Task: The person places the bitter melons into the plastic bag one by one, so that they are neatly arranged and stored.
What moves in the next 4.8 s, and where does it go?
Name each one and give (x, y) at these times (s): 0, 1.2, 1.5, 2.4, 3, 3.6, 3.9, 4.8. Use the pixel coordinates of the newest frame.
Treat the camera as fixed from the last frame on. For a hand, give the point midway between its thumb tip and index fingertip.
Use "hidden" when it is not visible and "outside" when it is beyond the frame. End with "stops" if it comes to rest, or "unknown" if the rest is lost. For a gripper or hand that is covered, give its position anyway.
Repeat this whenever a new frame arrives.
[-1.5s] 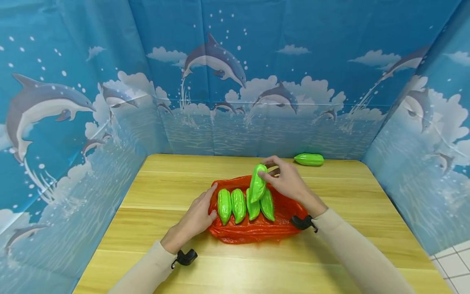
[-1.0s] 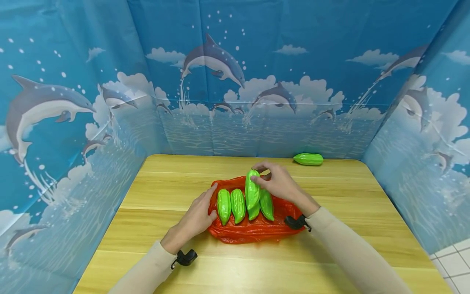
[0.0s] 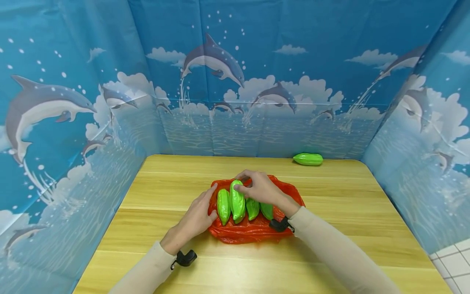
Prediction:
right hand: (242, 183) (240, 184) (241, 184) (250, 179) (260, 171) (273, 161) (282, 157) (305, 152)

